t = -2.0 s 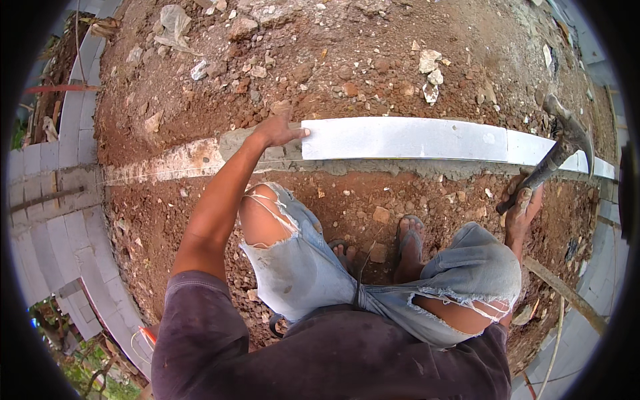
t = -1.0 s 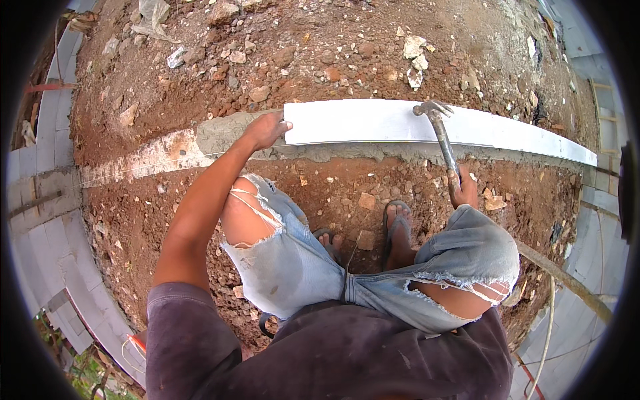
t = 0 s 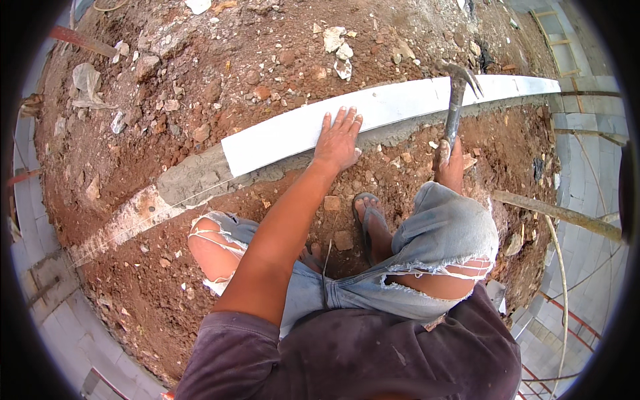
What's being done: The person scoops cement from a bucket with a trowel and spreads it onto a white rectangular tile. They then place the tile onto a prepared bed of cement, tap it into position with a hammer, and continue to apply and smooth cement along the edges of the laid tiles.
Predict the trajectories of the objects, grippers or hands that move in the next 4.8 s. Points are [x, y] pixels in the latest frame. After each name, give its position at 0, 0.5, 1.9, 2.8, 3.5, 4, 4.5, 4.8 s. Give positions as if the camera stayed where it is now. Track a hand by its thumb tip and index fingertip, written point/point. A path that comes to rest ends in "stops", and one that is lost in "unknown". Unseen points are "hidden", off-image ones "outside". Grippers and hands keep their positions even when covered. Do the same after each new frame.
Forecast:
metal claw hammer: [455, 105] [411, 120] [380, 123] [396, 116] [416, 46] [398, 67] [390, 139] [404, 124]
right hand: [440, 144]/[440, 148] [424, 159]/[424, 147] [394, 153]/[399, 146] [404, 148]/[406, 150] [437, 66]/[435, 62] [419, 70]/[420, 70] [404, 186]/[412, 182] [409, 190]/[418, 185]

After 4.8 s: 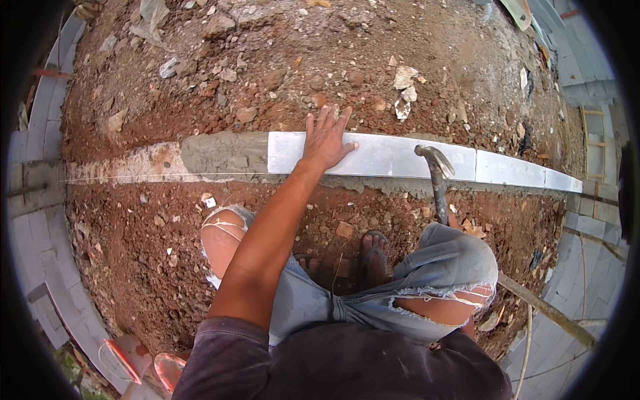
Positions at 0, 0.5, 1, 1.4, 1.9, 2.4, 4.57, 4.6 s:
metal claw hammer: [438, 182] [416, 187] [396, 190] [402, 194] [421, 178] [422, 179] hidden hidden
left hand: [356, 146]/[345, 108] [312, 139]/[295, 119] [341, 150]/[330, 117] [350, 159]/[331, 130] [373, 163]/[355, 130] [364, 157]/[343, 124] [212, 231]/[184, 186] [199, 248]/[169, 205]
right hand: [420, 244]/[429, 242] [426, 247]/[434, 245] [408, 232]/[416, 230] [411, 233]/[420, 230] [425, 223]/[432, 220] [427, 224]/[434, 221] [374, 190]/[384, 174] [373, 188]/[383, 171]

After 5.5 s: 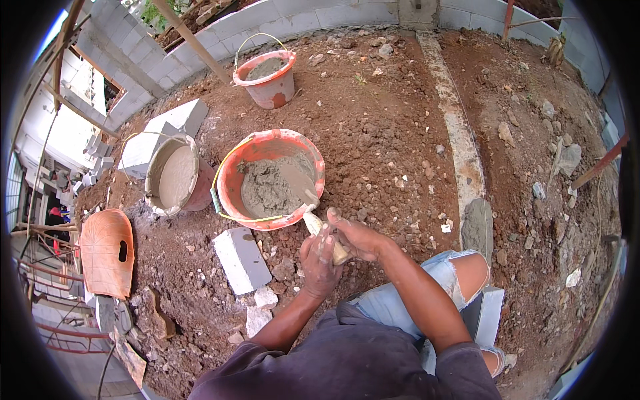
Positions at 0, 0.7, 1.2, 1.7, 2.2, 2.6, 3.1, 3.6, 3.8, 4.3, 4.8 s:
pointed trowel with pale handle: [314, 220] [344, 132] [510, 350] [434, 340] [438, 352] [423, 335] [440, 312] [447, 328] [447, 340] [451, 333] [439, 337]
left hand: [340, 254]/[334, 235] [360, 245]/[341, 209] [485, 266]/[501, 251] [499, 292]/[514, 283] [500, 314]/[518, 305] [494, 311]/[511, 297] [488, 294]/[504, 280] [488, 297]/[503, 281] [492, 303]/[507, 287] stops
right hand: [330, 212]/[318, 229] [370, 190]/[371, 170] [489, 376]/[494, 377] [426, 358]/[426, 357] [419, 372]/[422, 372] [416, 359]/[420, 356] [438, 329]/[442, 328] [437, 348]/[441, 347] [433, 363]/[438, 362] [441, 353]/[446, 350] [432, 355]/[437, 352]

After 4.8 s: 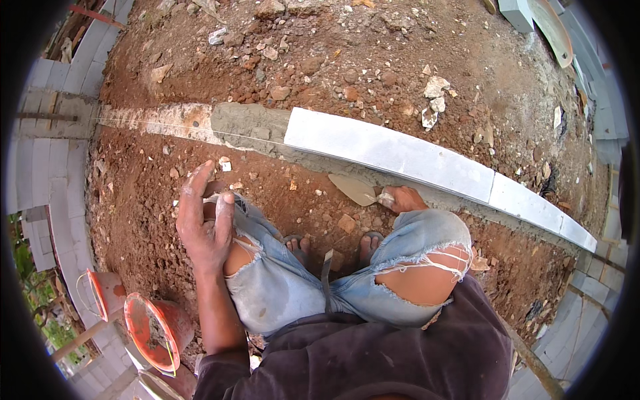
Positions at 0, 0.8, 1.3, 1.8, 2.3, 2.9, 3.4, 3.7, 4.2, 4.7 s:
pointed trowel with pale handle: [361, 191] [392, 205] [357, 213] [378, 188] [396, 196] [432, 200] [429, 215] [424, 240] [434, 217] [421, 203]
left hand: [225, 194]/[208, 165] [245, 189]/[228, 156] [244, 191]/[228, 161] [249, 189]/[234, 158] [266, 187]/[254, 152] [265, 182]/[252, 150] [240, 185]/[229, 154] [251, 173]/[245, 147] [224, 140]/[222, 123] [216, 141]/[217, 125]
right hand: [386, 202]/[385, 193] [429, 246]/[431, 238] [397, 219]/[391, 209] [403, 208]/[407, 196] [424, 224]/[427, 213] [453, 215]/[456, 204] [451, 242]/[450, 238] [432, 268]/[432, 265] [413, 212]/[415, 219] [400, 191]/[402, 200]

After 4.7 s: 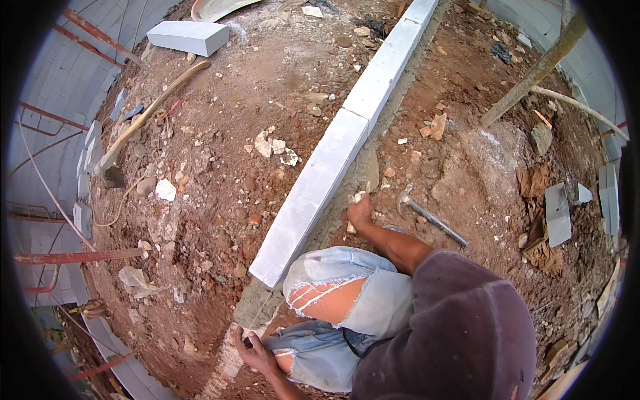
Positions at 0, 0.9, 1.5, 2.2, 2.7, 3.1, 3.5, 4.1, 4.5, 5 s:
pointed trowel with pale handle: [366, 180] [375, 153] [371, 159] [403, 160] [373, 180] [348, 198] [395, 183] [387, 182] [377, 127] [378, 147]
left hand: [250, 335]/[240, 329] [248, 342]/[237, 336] [253, 338]/[242, 333] [254, 337]/[244, 332] [253, 345]/[241, 340] [254, 348]/[242, 342] [254, 348]/[244, 343] [253, 351]/[239, 346] [256, 327]/[236, 321] [260, 325]/[242, 317]
right hand: [350, 198]/[359, 197] [367, 162]/[373, 163] [353, 173]/[355, 175] [379, 166]/[386, 168] [359, 187]/[360, 190] [330, 205]/[332, 208] [392, 199]/[383, 198] [381, 210]/[384, 205] [403, 159]/[406, 160] [389, 174]/[387, 180]

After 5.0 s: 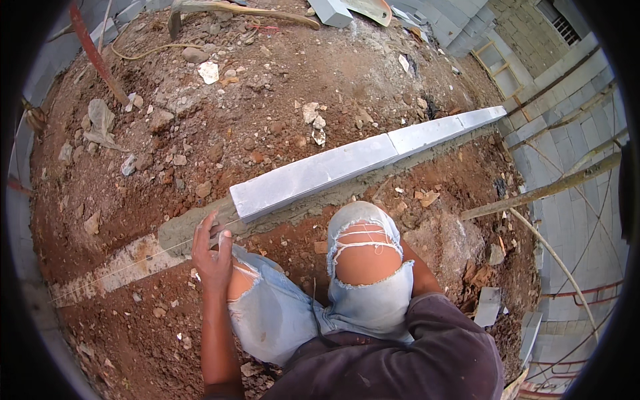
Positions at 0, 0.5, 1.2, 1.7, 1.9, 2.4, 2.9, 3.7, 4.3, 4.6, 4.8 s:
pointed trowel with pale handle: [398, 172] [388, 186] [393, 112] [352, 138] [354, 142] [348, 143] [271, 94] [303, 149] [349, 146] [345, 158] [346, 155]
left hand: [225, 235]/[213, 214] [230, 229]/[220, 208] [192, 241]/[173, 231] [228, 356]/[215, 371] [244, 360]/[232, 374] [258, 380]/[245, 388] [202, 351]/[175, 356] [204, 347]/[178, 348] [234, 324]/[209, 343] [233, 314]/[205, 330] [229, 325]/[199, 334]
right hand: [379, 203]/[374, 206] [389, 203]/[381, 206] [418, 123]/[422, 122] [375, 135]/[368, 130] [377, 137]/[372, 133] [370, 131]/[372, 134] [300, 115]/[299, 112] [332, 145]/[328, 141] [368, 129]/[362, 128] [367, 138]/[358, 142] [370, 134]/[361, 139]

